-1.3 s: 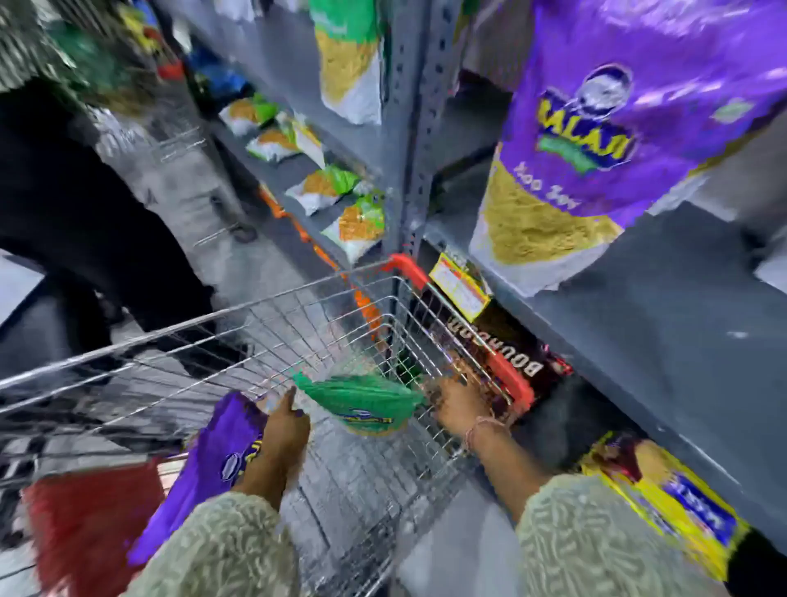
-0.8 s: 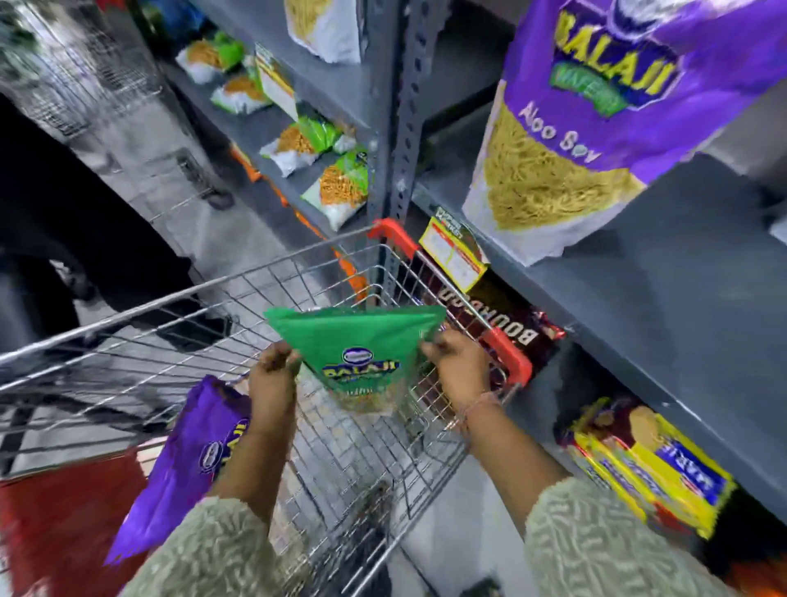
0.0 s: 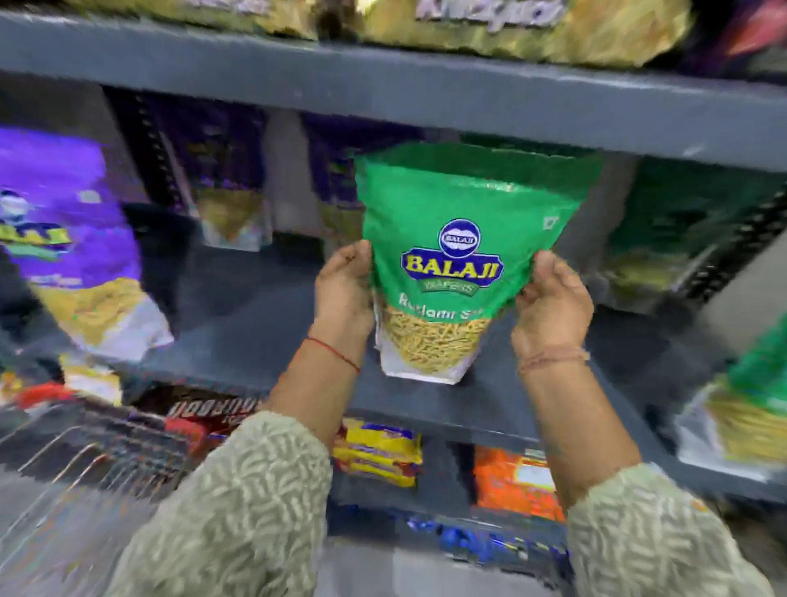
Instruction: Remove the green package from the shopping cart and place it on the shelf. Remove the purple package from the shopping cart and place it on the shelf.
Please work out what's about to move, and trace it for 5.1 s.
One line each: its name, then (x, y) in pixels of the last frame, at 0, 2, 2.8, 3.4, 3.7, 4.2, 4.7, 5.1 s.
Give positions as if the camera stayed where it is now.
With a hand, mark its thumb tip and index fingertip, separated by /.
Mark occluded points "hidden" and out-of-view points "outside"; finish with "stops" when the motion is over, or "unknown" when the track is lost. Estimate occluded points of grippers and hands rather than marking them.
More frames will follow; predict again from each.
green Balaji Ratlami Sev pouch: (449, 265) hidden hidden (538, 284) stops
purple Balaji Aloo Sev pouch: hidden outside outside (290, 233) (308, 227) (322, 227) (300, 260) (300, 261)
left hand: (379, 251)/(381, 251) outside outside (233, 232)/(220, 233) (259, 226)/(250, 227) (299, 344)/(291, 306) (268, 385)/(268, 338) (264, 390)/(269, 342)
right hand: (530, 256)/(536, 257) outside (16, 398)/outside (370, 218)/(357, 222) (381, 219)/(367, 224) (324, 342)/(354, 324) (308, 387)/(338, 361) (307, 399)/(340, 362)

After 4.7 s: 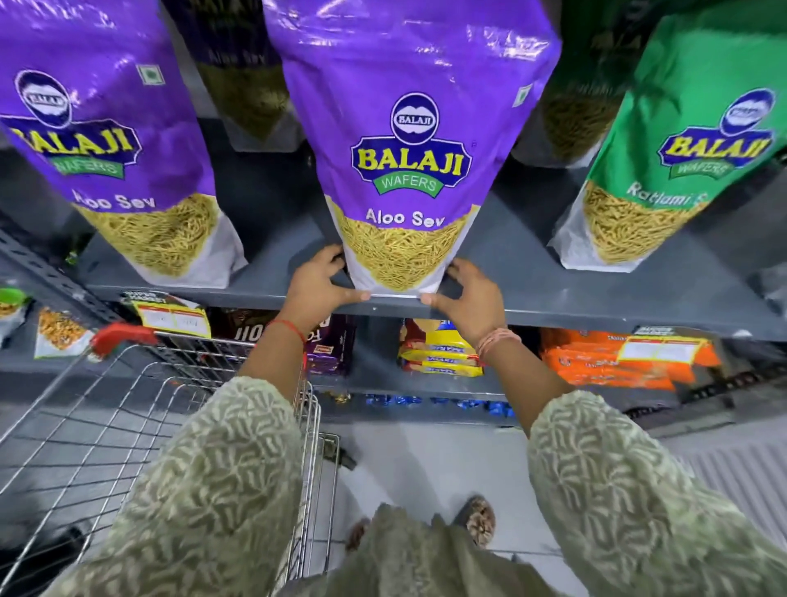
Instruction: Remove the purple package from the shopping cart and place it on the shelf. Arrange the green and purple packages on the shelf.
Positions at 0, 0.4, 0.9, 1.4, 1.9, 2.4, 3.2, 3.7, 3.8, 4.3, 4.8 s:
green Balaji Ratlami Sev pouch: (679, 148) (679, 148) (679, 148) (666, 163) (678, 184) stops
purple Balaji Aloo Sev pouch: (408, 148) (408, 149) (393, 169) stops
left hand: (370, 299)/(351, 250) (365, 305)/(353, 255) (570, 287)/(537, 263) (581, 292)/(561, 247) (584, 313)/(551, 262) (604, 320)/(560, 285) outside/(754, 280) outside/(761, 273) (758, 352)/(717, 307) (283, 307)/(242, 290) (194, 280)/(135, 243)
right hand: (417, 296)/(438, 266) (420, 307)/(442, 267) (629, 282)/(682, 259) (630, 290)/(642, 262) (643, 312)/(654, 279) (715, 334)/(744, 307) outside outside (785, 352)/outside (334, 357)/(347, 301) (216, 284)/(246, 251)

